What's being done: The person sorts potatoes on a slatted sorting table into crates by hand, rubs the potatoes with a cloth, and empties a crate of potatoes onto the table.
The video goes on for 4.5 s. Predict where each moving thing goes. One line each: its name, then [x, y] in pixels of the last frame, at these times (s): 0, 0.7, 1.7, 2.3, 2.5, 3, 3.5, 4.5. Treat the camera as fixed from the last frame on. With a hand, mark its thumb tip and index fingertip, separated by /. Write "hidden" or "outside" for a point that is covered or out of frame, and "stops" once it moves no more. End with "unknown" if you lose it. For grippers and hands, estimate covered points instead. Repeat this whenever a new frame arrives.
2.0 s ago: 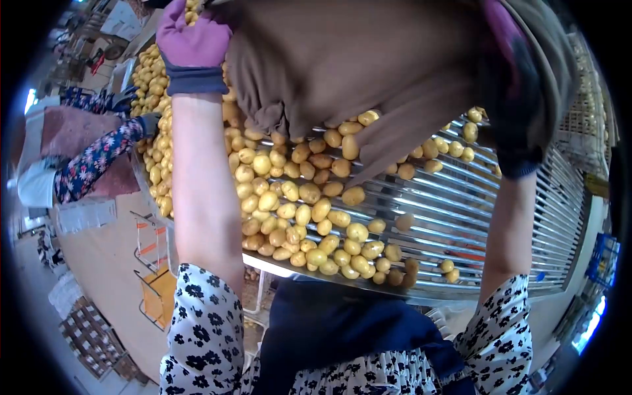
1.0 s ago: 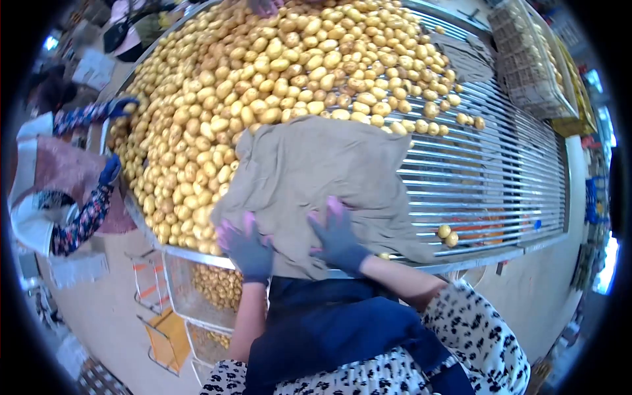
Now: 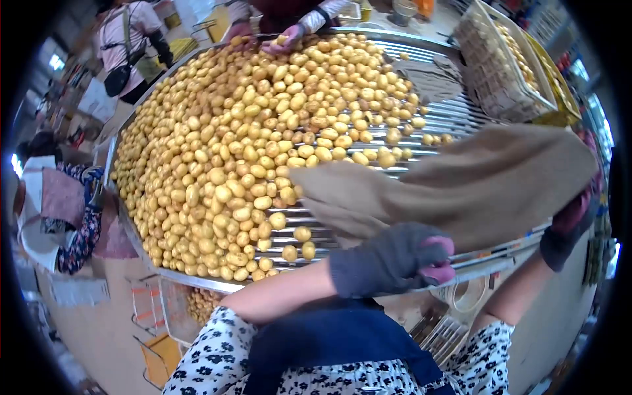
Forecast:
brown-grey cloth: [454, 193] [446, 210] [392, 191] stops
handful of potatoes: hidden hidden [253, 148] [291, 126] [292, 134] [295, 156] [299, 185] hidden
left hand: [440, 271]/[438, 262] [319, 127]/[314, 116] [250, 135]/[253, 133] [298, 126]/[288, 124] [295, 136]/[294, 136] [334, 187]/[330, 177] [290, 169]/[309, 173] [171, 298]/[166, 292]
right hand: [590, 176]/[586, 139] [472, 158]/[479, 156] [414, 183]/[402, 167] [331, 128]/[325, 119] [340, 138]/[333, 130] [356, 113]/[356, 104] [355, 137]/[360, 124] [244, 210]/[240, 200]

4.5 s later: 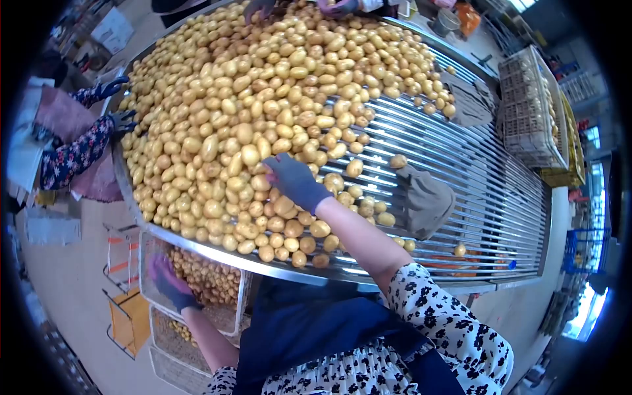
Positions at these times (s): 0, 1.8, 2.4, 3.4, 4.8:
handful of potatoes: hidden [218, 262] [179, 293] hidden hidden
left hand: [160, 262]/[155, 254] [200, 257]/[210, 240] [170, 288]/[177, 274] [277, 234]/[284, 225] [264, 273]/[258, 253]
right hand: [270, 178]/[268, 167] [268, 234]/[258, 214] [390, 160]/[393, 152] [344, 166]/[339, 156] [338, 229]/[334, 215]

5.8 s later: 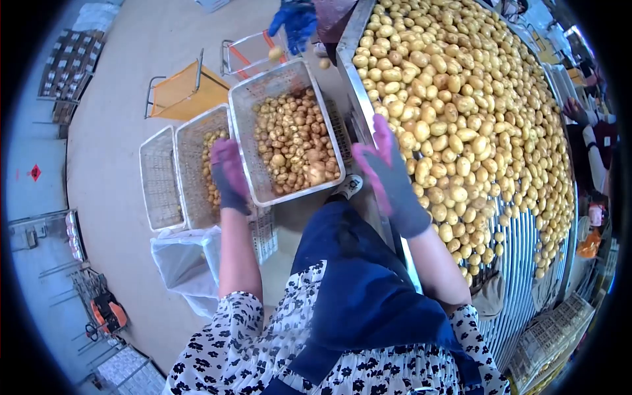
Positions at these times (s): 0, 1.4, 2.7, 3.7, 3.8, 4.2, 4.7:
brown-grey cloth: [489, 294] [503, 268] [499, 181] [486, 183] [486, 184] [479, 174] [474, 108]
white perforated plastic crate: [548, 341] [548, 341] [548, 341] [545, 346] [545, 347] [516, 362] [504, 357]
left hand: [230, 153]/[228, 142] [470, 191]/[470, 182] [501, 237]/[514, 215] [490, 253]/[489, 236] [491, 255]/[489, 239] [491, 243]/[491, 225] outside
right hand: [362, 151]/[378, 122] [502, 295]/[506, 285] [507, 343]/[517, 342] [527, 369]/[528, 368] [527, 368]/[528, 368] [506, 374]/[502, 380] [464, 386]/[468, 393]

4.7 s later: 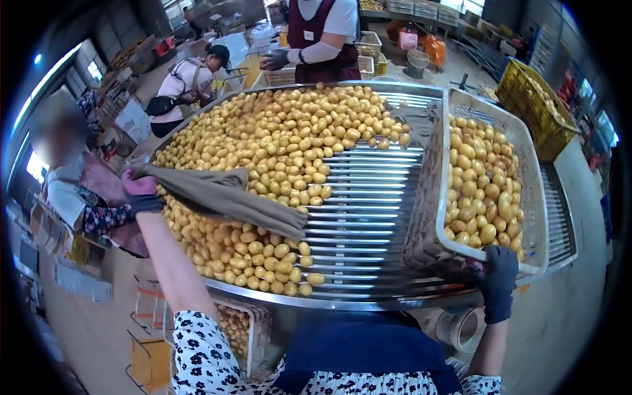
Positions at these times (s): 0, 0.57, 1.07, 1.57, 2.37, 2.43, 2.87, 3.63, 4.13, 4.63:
brown-grey cloth: [222, 197] [225, 211] stops
white perforated plastic crate: [476, 188] [504, 187] [485, 164] [444, 155] [339, 148] [341, 146] [394, 139] [213, 107] [167, 96] [357, 130]
left hand: [130, 170]/[130, 167] [375, 197]/[362, 187] [448, 228]/[443, 233] [389, 234]/[399, 227] [318, 220]/[325, 214] [323, 223]/[329, 219] [337, 235]/[330, 227] [347, 268]/[362, 266] [303, 271]/[320, 275] [312, 229]/[319, 219]
right hand: [470, 265]/[486, 256] [546, 240]/[554, 223] [555, 207]/[544, 195] [548, 175]/[547, 162] [365, 158]/[355, 144] [368, 162]/[354, 148] [500, 223]/[501, 202] [223, 207]/[215, 174] [333, 198]/[301, 157] [494, 217]/[484, 202]

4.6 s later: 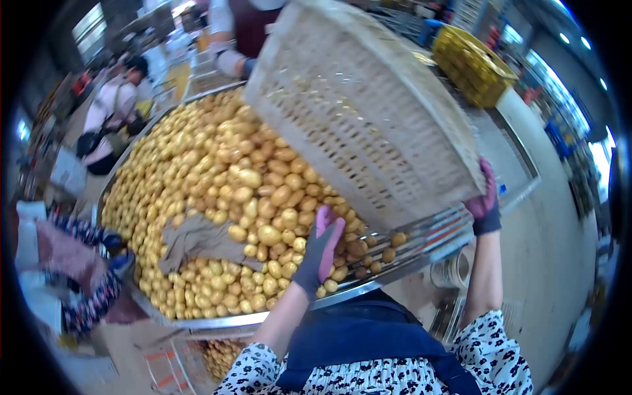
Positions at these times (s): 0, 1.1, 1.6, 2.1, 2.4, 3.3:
white perforated plastic crate: [365, 114] [599, 278] hidden [562, 313] [569, 302] [539, 331]
left hand: [334, 222]/[331, 210] [516, 208]/[516, 189] [559, 310]/[559, 304] [514, 320]/[514, 320] [527, 310]/[531, 307] [377, 344]/[370, 340]
right hand: [482, 164]/[469, 154] [554, 306]/[553, 288] [505, 334]/[508, 321] [493, 381]/[495, 384] [498, 354]/[500, 352] [475, 279]/[474, 267]

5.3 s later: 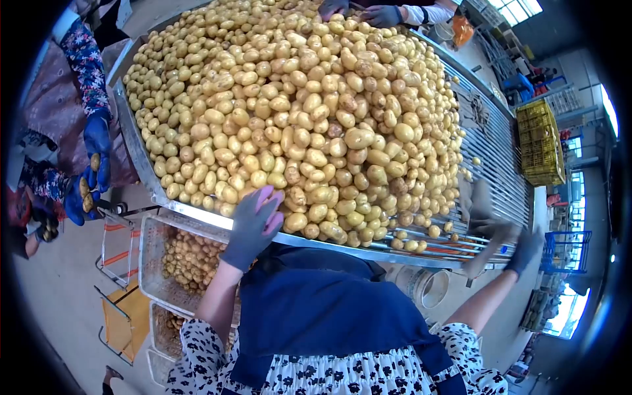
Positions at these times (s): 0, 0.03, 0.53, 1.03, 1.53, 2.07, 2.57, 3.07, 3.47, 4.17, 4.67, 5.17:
left hand: [279, 215]/[279, 195] [285, 212]/[286, 192] [300, 187]/[302, 180] [286, 204]/[278, 185] [256, 205]/[258, 193] [166, 345]/[166, 338] [249, 208]/[257, 197] [198, 280]/[200, 267] [207, 214]/[204, 202] [301, 177]/[306, 168] [304, 190]/[314, 181] [358, 208]/[362, 191]
right hand: [523, 230]/[536, 226] [514, 220]/[525, 213] [327, 136]/[330, 135] [330, 134]/[330, 132] [387, 139]/[375, 129] [362, 81]/[350, 62] [332, 119]/[339, 102] [276, 230]/[261, 209] [331, 122]/[326, 112] [329, 134]/[329, 121] [336, 151]/[336, 134] [394, 154]/[398, 144]

